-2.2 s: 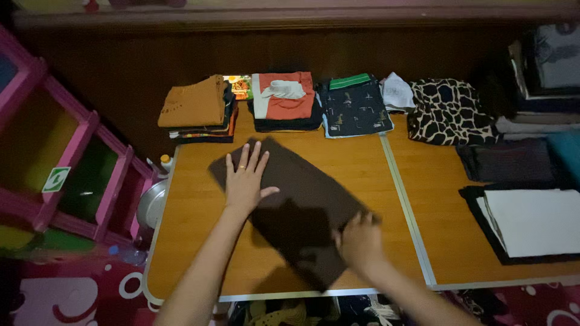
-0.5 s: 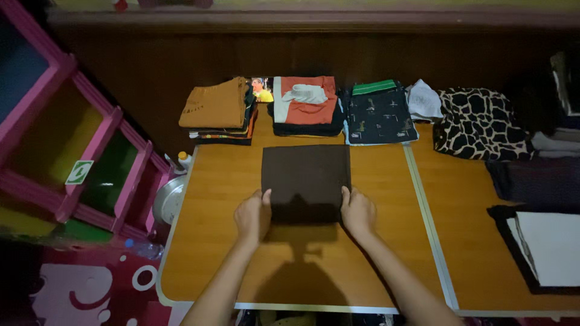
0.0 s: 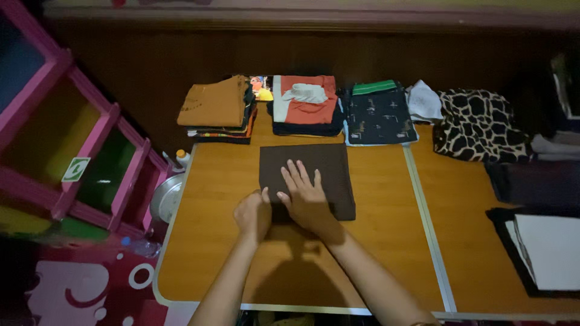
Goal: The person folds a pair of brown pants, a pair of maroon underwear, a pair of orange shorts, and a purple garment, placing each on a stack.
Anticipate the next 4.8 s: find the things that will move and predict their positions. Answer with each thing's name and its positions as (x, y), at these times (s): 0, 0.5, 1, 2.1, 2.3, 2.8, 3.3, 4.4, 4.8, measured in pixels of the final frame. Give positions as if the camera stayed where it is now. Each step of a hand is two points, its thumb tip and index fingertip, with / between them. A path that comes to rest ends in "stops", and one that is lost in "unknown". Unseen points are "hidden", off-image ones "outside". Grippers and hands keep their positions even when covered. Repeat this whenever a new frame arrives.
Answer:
dark brown pants: (306, 182) (304, 187) (304, 187) (304, 187) (304, 187) (304, 184) (316, 201) (448, 197) (448, 197)
left hand: (266, 188)/(263, 204) (295, 176)/(290, 164) (286, 169)/(281, 151) (317, 184)/(315, 163) (297, 182)/(286, 162) (279, 183)/(257, 177) (300, 190)/(283, 188) (422, 184)/(421, 180) (419, 182)/(417, 174)
right hand: (281, 193)/(286, 166) (316, 173)/(320, 151) (316, 174)/(318, 152) (317, 176)/(321, 154) (316, 176)/(325, 155) (327, 186)/(351, 180) (344, 207)/(346, 188) (480, 194)/(482, 186) (485, 190)/(485, 183)

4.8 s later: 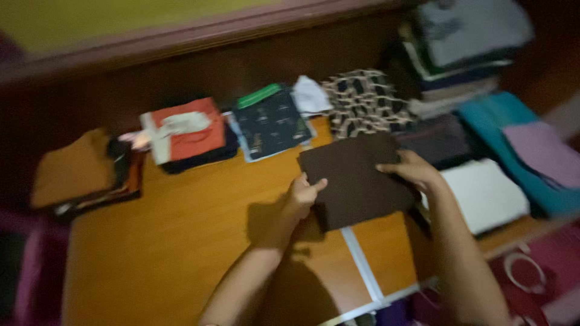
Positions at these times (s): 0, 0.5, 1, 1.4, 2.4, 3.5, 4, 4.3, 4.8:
dark brown pants: (357, 180) (172, 242) (121, 250) (118, 255) (108, 258) stops
maroon underwear: hidden hidden hidden hidden hidden outside (329, 287) outside (237, 248)
left hand: (325, 178)/(322, 169) (119, 251)/(123, 254) (65, 260)/(12, 251) (134, 277)/(94, 243) (253, 232)/(251, 193) (451, 321)/(454, 291) (266, 292)/(278, 273) outside (128, 239)/(123, 232)
right hand: (378, 169)/(379, 159) (201, 235)/(190, 217) (134, 219)/(138, 186) (74, 194)/(29, 184) (279, 190)/(280, 162) (474, 310)/(466, 314) (371, 280)/(374, 259) (305, 254)/(309, 249) (339, 234)/(348, 235)

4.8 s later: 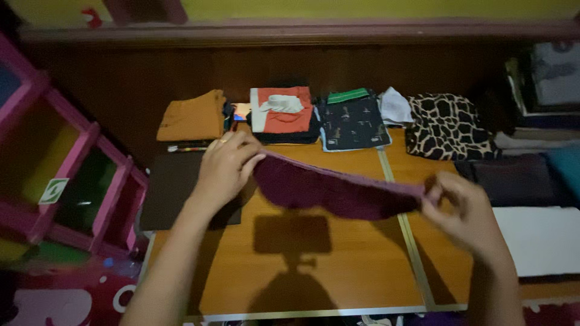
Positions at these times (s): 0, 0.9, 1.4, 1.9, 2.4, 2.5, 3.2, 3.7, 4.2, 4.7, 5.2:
maroon underwear: (335, 190) (332, 217) (318, 216) (318, 212) (316, 212) (318, 212) (317, 213) (323, 207) (322, 203) (327, 204) (319, 219)
left hand: (262, 158)/(258, 153) (327, 237)/(311, 188) (337, 219)/(319, 187) (331, 238)/(329, 193) (333, 253)/(314, 201) (322, 249)/(306, 196) (295, 266)/(314, 244) (303, 196)/(288, 207) (301, 209)/(284, 212) (280, 223)/(279, 209) (292, 193)/(307, 213)
right hand: (420, 206)/(429, 208) (343, 195)/(348, 171) (352, 196)/(365, 192) (367, 208)/(376, 199) (318, 202)/(315, 177) (326, 199)/(331, 174) (341, 258)/(330, 237) (342, 193)/(349, 201) (307, 218)/(312, 186) (302, 235)/(311, 188) (310, 242)/(303, 234)

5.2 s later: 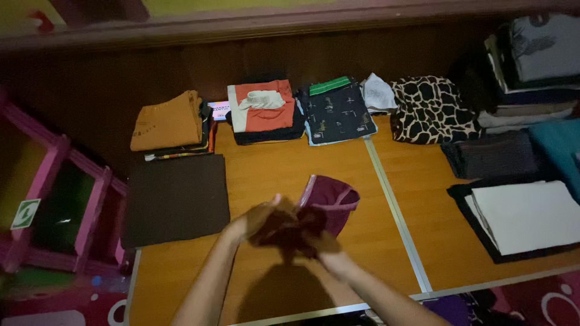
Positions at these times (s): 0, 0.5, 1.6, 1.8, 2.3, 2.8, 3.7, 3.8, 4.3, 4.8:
maroon underwear: (310, 217) (324, 209) (328, 210) (328, 212) (329, 213) (325, 214) (325, 209) (325, 209) (319, 212) (424, 207)
left hand: (280, 194)/(298, 212) (300, 213)/(294, 211) (319, 228)/(311, 198) (319, 228)/(313, 198) (321, 233)/(313, 198) (322, 241)/(313, 198) (320, 214)/(307, 188) (328, 211)/(317, 186) (301, 210)/(282, 202) (385, 197)/(382, 189)
right hand: (303, 242)/(296, 234) (341, 189)/(335, 190) (360, 193)/(358, 197) (360, 236)/(361, 229) (359, 228)/(362, 226) (343, 192)/(351, 192) (329, 207)/(335, 182) (329, 206)/(335, 182) (333, 202)/(353, 195) (466, 202)/(467, 190)

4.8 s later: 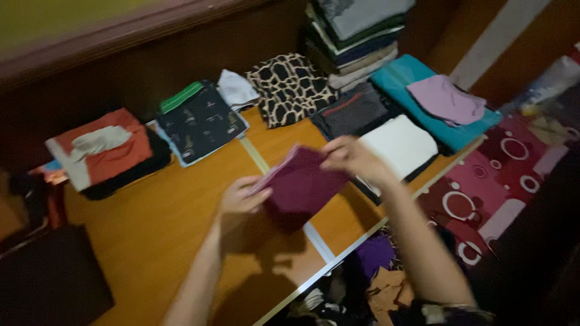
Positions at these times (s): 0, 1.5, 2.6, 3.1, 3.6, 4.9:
maroon underwear: (298, 187) (390, 141) stops
orange shorts: (389, 292) (389, 292) (426, 301) (278, 244) (143, 226) (233, 235)
left hand: (266, 192)/(264, 184) (372, 178)/(370, 164) (398, 272)/(400, 230) (217, 232)/(213, 199) (4, 255)/outside (188, 249)/(159, 228)
right hand: (330, 167)/(329, 156) (426, 158)/(444, 139) (456, 297)/(442, 289) (325, 209)/(314, 187) (211, 142)/(187, 120) (224, 189)/(216, 165)

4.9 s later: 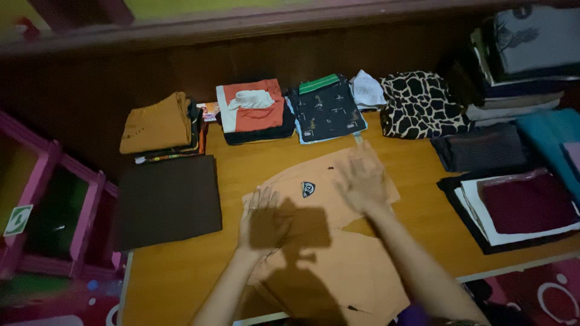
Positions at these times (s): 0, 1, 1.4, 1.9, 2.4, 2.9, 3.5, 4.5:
orange shorts: (324, 226) (311, 214) (310, 212) (310, 207) (314, 206) (312, 212) stops
left hand: (289, 221)/(273, 192) (285, 211)/(273, 179) (285, 208)/(270, 178) (284, 237)/(268, 207) (292, 246)/(272, 205) (290, 246)/(276, 205) (284, 236)/(278, 210) (271, 285)/(273, 276)
right hand: (336, 182)/(337, 158) (357, 178)/(371, 180) (366, 174)/(374, 172) (398, 202)/(397, 208) (384, 244)/(398, 207) (366, 228)/(376, 211) (359, 231)/(376, 203) (322, 300)/(329, 248)

